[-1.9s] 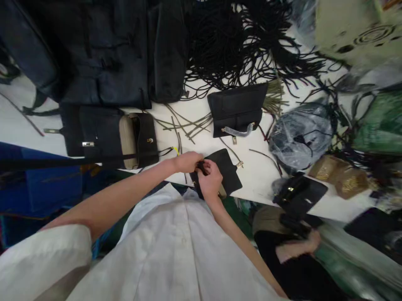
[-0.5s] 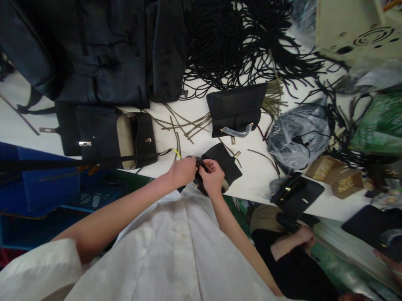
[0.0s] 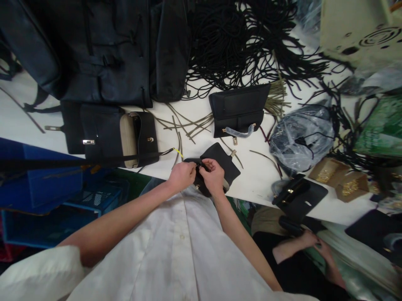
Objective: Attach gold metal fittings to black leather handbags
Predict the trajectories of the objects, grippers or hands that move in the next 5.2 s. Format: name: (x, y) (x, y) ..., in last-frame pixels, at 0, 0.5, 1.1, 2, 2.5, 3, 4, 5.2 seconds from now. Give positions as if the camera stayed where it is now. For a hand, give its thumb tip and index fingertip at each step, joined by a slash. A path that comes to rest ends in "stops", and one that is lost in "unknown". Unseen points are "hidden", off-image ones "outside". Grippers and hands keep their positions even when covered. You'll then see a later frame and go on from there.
black leather handbag with beige lining and gold zipper: (210, 173) (209, 173) (210, 174) (208, 177) (206, 177) (204, 179) (205, 178) (203, 182)
left hand: (193, 168)/(194, 171) (193, 170)/(192, 170) (192, 169)/(191, 169) (202, 155)/(202, 154) (203, 155)/(199, 154) (194, 163)/(196, 161) (194, 165)/(191, 162) (198, 161)/(195, 158)
right hand: (201, 167)/(202, 161) (200, 169)/(201, 163) (200, 168)/(200, 163) (201, 158)/(203, 154) (200, 160)/(202, 156) (196, 163)/(198, 159) (193, 164)/(193, 159) (193, 163)/(195, 162)

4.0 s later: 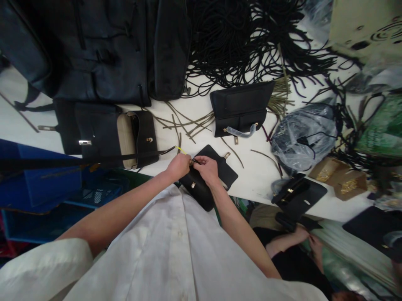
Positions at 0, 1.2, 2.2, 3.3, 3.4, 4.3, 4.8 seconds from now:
black leather handbag with beige lining and gold zipper: (205, 178) (204, 182) (210, 180) (197, 190) (201, 197) outside hidden
left hand: (195, 165)/(191, 162) (198, 161)/(195, 158) (194, 166)/(206, 160) (190, 183)/(192, 182) (190, 186)/(201, 175) outside unknown
right hand: (193, 164)/(194, 159) (194, 163)/(196, 162) (203, 171)/(204, 164) (202, 172)/(202, 171) (203, 177)/(203, 177) unknown

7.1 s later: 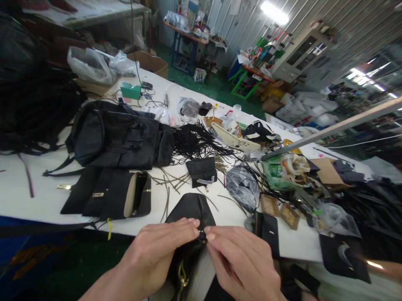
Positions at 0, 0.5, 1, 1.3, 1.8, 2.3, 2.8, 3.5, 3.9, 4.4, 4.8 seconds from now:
black leather handbag with beige lining and gold zipper: (197, 261) (204, 265) (204, 267) (203, 265) (200, 261) (197, 262) (196, 265) (204, 261) (205, 265) (201, 266) (205, 272)
left hand: (178, 239)/(200, 235) (189, 249)/(208, 245) (189, 242)/(215, 246) (187, 238)/(211, 242) (188, 242)/(212, 240) (192, 246)/(215, 243) (197, 244)/(217, 249) (195, 234)/(205, 233) (199, 234)/(209, 235) (198, 235)/(206, 233) (195, 232)/(207, 231)
right hand: (213, 239)/(206, 241) (220, 251)/(212, 251) (224, 255)/(213, 252) (224, 255)/(212, 251) (225, 249)/(213, 248) (223, 248)/(211, 249) (220, 251)/(210, 260) (227, 251)/(213, 252) (227, 256)/(214, 258) (220, 239)/(210, 250) (223, 241)/(214, 248)

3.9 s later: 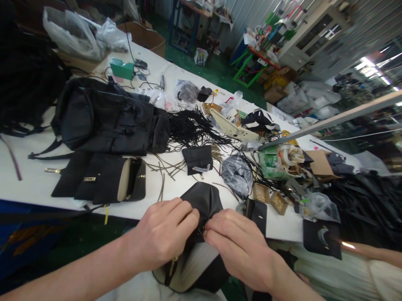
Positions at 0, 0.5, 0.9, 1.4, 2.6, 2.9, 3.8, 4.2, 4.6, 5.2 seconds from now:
black leather handbag with beige lining and gold zipper: (193, 247) (190, 248) (192, 254) (191, 252) (199, 272) (199, 281) (196, 264) (209, 283) (188, 227) (180, 218)
left hand: (189, 219)/(199, 219) (188, 220)/(197, 218) (185, 216)/(197, 216) (184, 211)/(192, 214) (193, 233)/(190, 250) (196, 243)/(185, 255) (182, 234)/(186, 246) (219, 205)/(220, 198) (196, 196)/(195, 199) (190, 215)/(188, 211)
right hand: (216, 240)/(203, 241) (210, 224)/(200, 234) (213, 226)/(203, 232) (214, 228)/(201, 235) (211, 239)/(216, 242) (203, 246)/(217, 246) (217, 232)/(210, 237) (233, 199)/(221, 204) (206, 194)/(204, 194) (196, 208)/(191, 206)

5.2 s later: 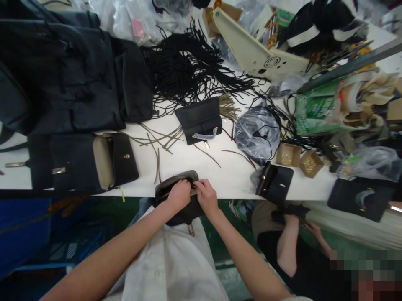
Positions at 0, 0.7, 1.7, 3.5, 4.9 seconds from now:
left hand: (193, 194)/(190, 188) (197, 191)/(193, 184) (195, 199)/(193, 194) (203, 220)/(201, 209) (199, 218)/(197, 212)
right hand: (199, 187)/(193, 184) (202, 182)/(198, 181) (199, 197)/(196, 191) (197, 201)/(197, 199) (200, 207)/(199, 207)

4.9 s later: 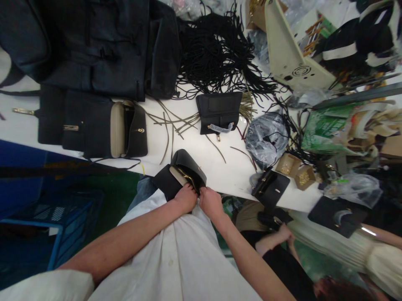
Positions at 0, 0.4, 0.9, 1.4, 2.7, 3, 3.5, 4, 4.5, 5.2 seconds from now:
black leather handbag with beige lining and gold zipper: (181, 177) (182, 178) (185, 175) (188, 177) (191, 183) (206, 179) (214, 173) (214, 172) (215, 176) (229, 225)
left hand: (198, 204)/(197, 198) (199, 205)/(198, 199) (199, 203)/(198, 198) (197, 186)/(201, 186) (211, 175)/(208, 173) unknown
right hand: (203, 194)/(201, 194) (202, 198)/(201, 195) (203, 195)/(202, 197) (203, 194)/(205, 195) (214, 174)/(212, 173) (217, 160)/(214, 158) (214, 163)/(216, 159) (212, 158)/(211, 159) (211, 163)/(207, 163) (205, 206)/(208, 211)

